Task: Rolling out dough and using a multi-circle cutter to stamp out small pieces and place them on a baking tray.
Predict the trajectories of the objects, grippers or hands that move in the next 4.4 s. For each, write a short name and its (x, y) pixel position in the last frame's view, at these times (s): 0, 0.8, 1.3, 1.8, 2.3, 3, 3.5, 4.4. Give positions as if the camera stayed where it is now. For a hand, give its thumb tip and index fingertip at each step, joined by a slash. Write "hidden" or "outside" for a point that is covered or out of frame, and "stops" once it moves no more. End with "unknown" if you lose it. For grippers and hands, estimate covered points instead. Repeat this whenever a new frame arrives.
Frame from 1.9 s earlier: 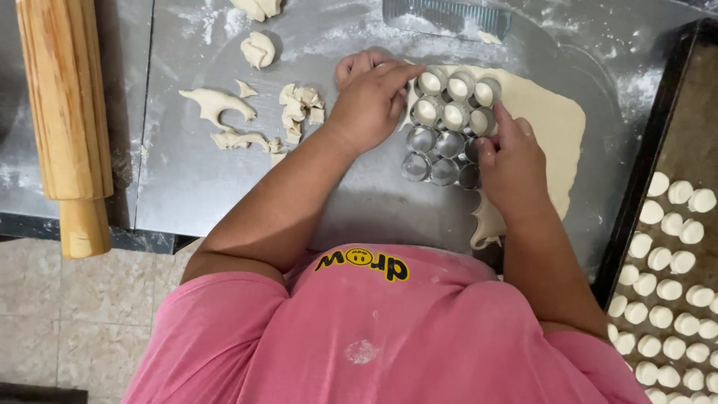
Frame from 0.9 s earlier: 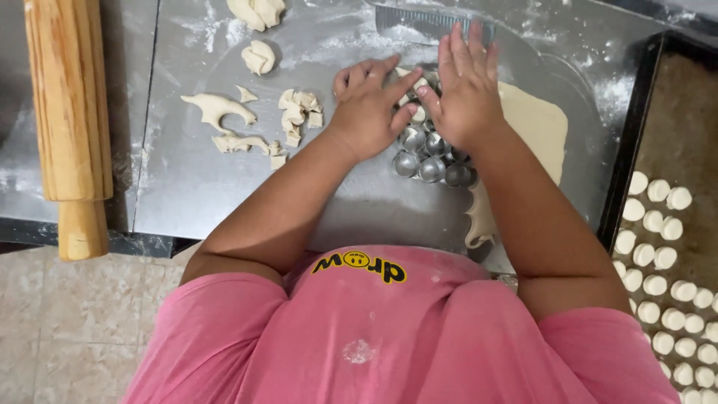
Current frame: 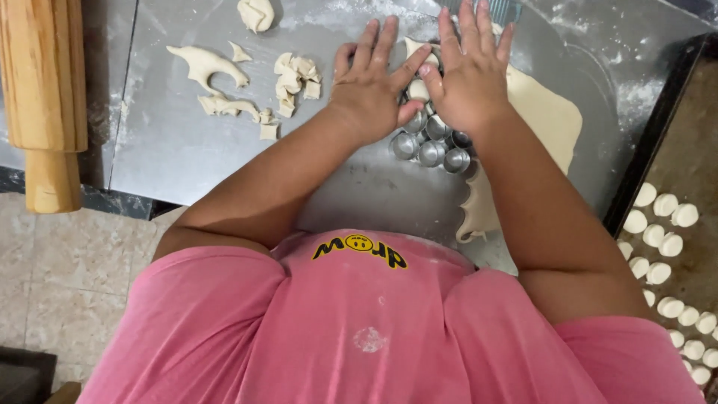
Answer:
metal multi-circle cutter: (435, 118) (434, 120) (436, 117) (433, 122) (437, 119) (434, 114) (442, 104) (503, 140)
left hand: (422, 102)/(428, 48) (420, 107)/(426, 54) (423, 105)/(431, 50) (422, 108)/(430, 56) (423, 108)/(432, 54) (381, 90)/(392, 75) (392, 94)/(401, 67) (408, 91)/(412, 120)
right hand: (424, 63)/(443, 12) (423, 67)/(451, 15) (425, 65)/(457, 16) (425, 69)/(458, 25) (428, 67)/(464, 22) (428, 172)/(443, 167) (482, 139)/(489, 136) (546, 192)/(554, 170)

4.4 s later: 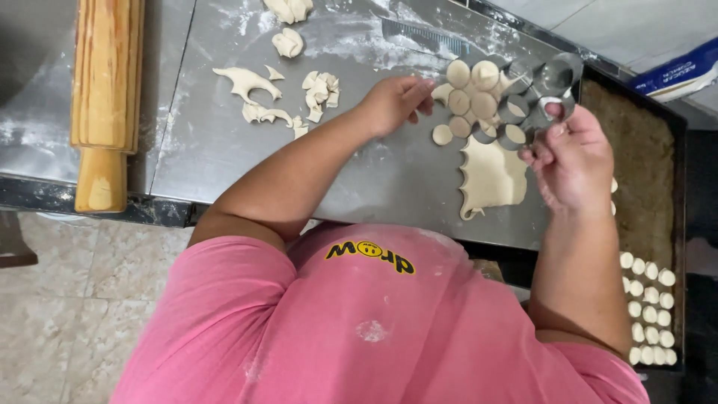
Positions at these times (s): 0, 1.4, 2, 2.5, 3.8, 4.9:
metal multi-circle cutter: (510, 99) (431, 156) (419, 156) (405, 142) (576, 225) (608, 223)
small dough round: (442, 135) hidden hidden (435, 142) (632, 243) (651, 236)
small dough round: hidden (472, 127) (461, 130) (441, 115) (617, 214) (612, 211)
small dough round: hidden (444, 117) (430, 120) (410, 103) (587, 198) (622, 204)
small dough round: hidden (415, 108) (401, 110) (382, 93) (565, 184) (604, 194)
small dough round: hidden (406, 134) (392, 138) (375, 124) (553, 205) (585, 210)
small dough round: hidden (433, 145) (420, 149) (401, 134) (572, 218) (602, 219)
left hand: (430, 82)/(429, 109) (421, 140)/(425, 109) (405, 134)/(414, 98) (391, 115)/(405, 83) (582, 202)/(579, 177) (614, 209)/(615, 196)
right hand: (550, 125)/(550, 112) (421, 212)/(413, 201) (474, 141)/(466, 119) (447, 150)/(443, 141) (638, 243)/(633, 237) (599, 213)/(607, 191)

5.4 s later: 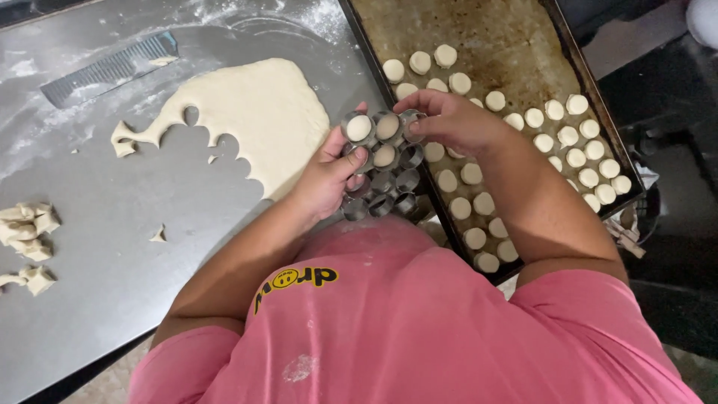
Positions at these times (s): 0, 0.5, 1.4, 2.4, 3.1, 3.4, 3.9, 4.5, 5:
metal multi-circle cutter: (384, 164) (380, 161) (380, 165) (384, 170) (382, 168) (380, 165) (384, 169) (388, 179) (389, 187)
small dough round: (413, 123) (492, 71) (477, 77) stops
small dough round: (386, 127) (379, 120) (386, 127) (393, 134) (451, 45) (475, 51) (471, 50) stops
small dough round: (358, 157) (352, 153) hidden hidden (357, 160) (355, 158) (358, 163) (365, 166) (366, 172)
small dough round: (384, 156) (379, 151) (382, 157) (386, 165) (381, 161) (380, 159) (385, 164) (391, 171) (392, 178)
left hand: (368, 143)/(365, 121) (358, 146)/(352, 104) (369, 152)/(361, 109) (370, 153)/(365, 109) (361, 151)/(359, 110) (360, 150)/(357, 110) (366, 157)/(365, 117) (379, 176)/(374, 159) (395, 194)/(393, 162)
right hand: (410, 130)/(397, 108) (492, 72)/(491, 56) (386, 139)/(376, 114) (395, 119)/(378, 121) (457, 39)/(442, 31) (482, 41)/(475, 34) (409, 55)/(402, 47) (366, 151)/(362, 131) (362, 149)/(350, 138)

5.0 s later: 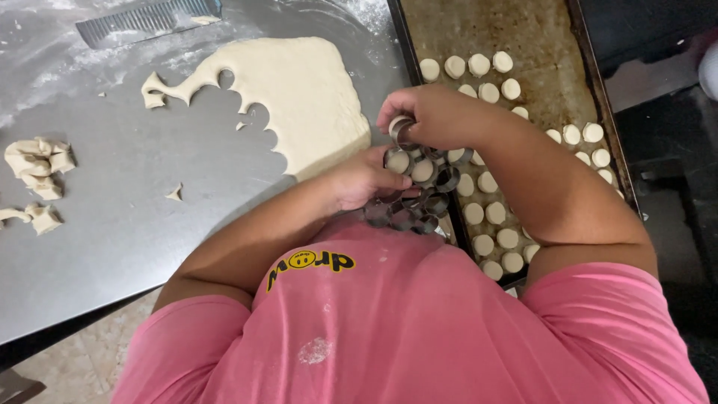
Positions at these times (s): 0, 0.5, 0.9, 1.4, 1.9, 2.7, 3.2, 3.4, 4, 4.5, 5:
metal multi-circle cutter: (417, 180) (419, 181) (415, 172) (409, 165) (403, 140) (370, 168) (287, 186) (279, 192) (363, 192) (549, 242) (546, 234)
small dough round: (399, 126) (391, 129) (537, 70) (538, 114) stops
small dough round: (397, 162) (398, 164) (389, 158) (381, 154) (372, 136) (343, 149) (257, 168) (244, 177) (303, 155) (490, 94) (496, 79)
small dough round: (422, 171) (423, 174) (417, 163) (410, 156) (403, 132) (371, 157) (286, 176) (277, 182) (366, 181) (556, 237) (550, 229)
left hand: (424, 186)/(424, 157) (427, 188)/(426, 152) (404, 177)/(412, 144) (392, 172)/(393, 137) (389, 155)/(385, 113) (348, 155)/(351, 134) (256, 175)/(260, 154) (252, 193)/(255, 163) (306, 164)/(316, 145) (494, 101)/(506, 91) (503, 79)/(505, 75)
right hand: (397, 138)/(386, 126) (401, 134)/(375, 121) (533, 70)/(533, 55) (539, 112)/(536, 99) (436, 128)/(424, 107) (403, 148)/(396, 133) (319, 172)/(315, 157) (308, 173)/(305, 159) (404, 185)/(392, 182) (590, 256)/(566, 245) (583, 242)/(567, 230)

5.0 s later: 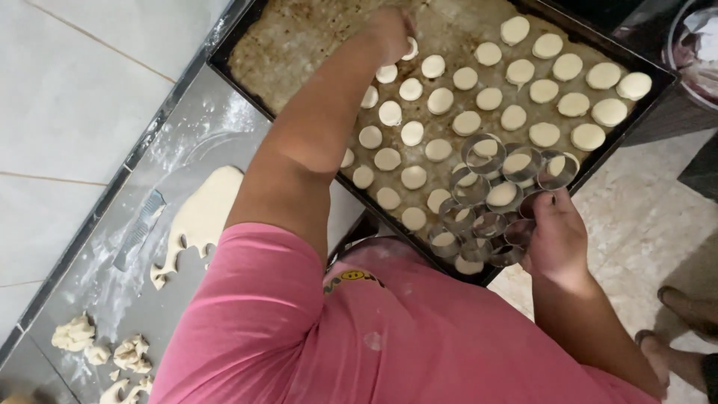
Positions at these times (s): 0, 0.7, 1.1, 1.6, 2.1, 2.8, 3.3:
metal multi-circle cutter: (500, 202) (404, 226) (344, 265) (361, 250) (381, 241) (497, 176) (496, 179)
small dough round: (501, 194) (400, 221) (378, 230) (356, 240) (387, 216) (400, 57) (386, 33)
left hand: (410, 46)/(408, 42) (401, 226)/(378, 173) (343, 254)/(321, 224) (288, 222)/(326, 234) (367, 225)/(370, 213) (401, 62)/(406, 45) (396, 27)/(399, 22)
right hand: (542, 191)/(529, 178) (428, 220)/(427, 191) (352, 271)/(356, 243) (384, 236)/(385, 214) (406, 213)/(401, 210) (542, 156)/(524, 152) (541, 163)/(521, 182)

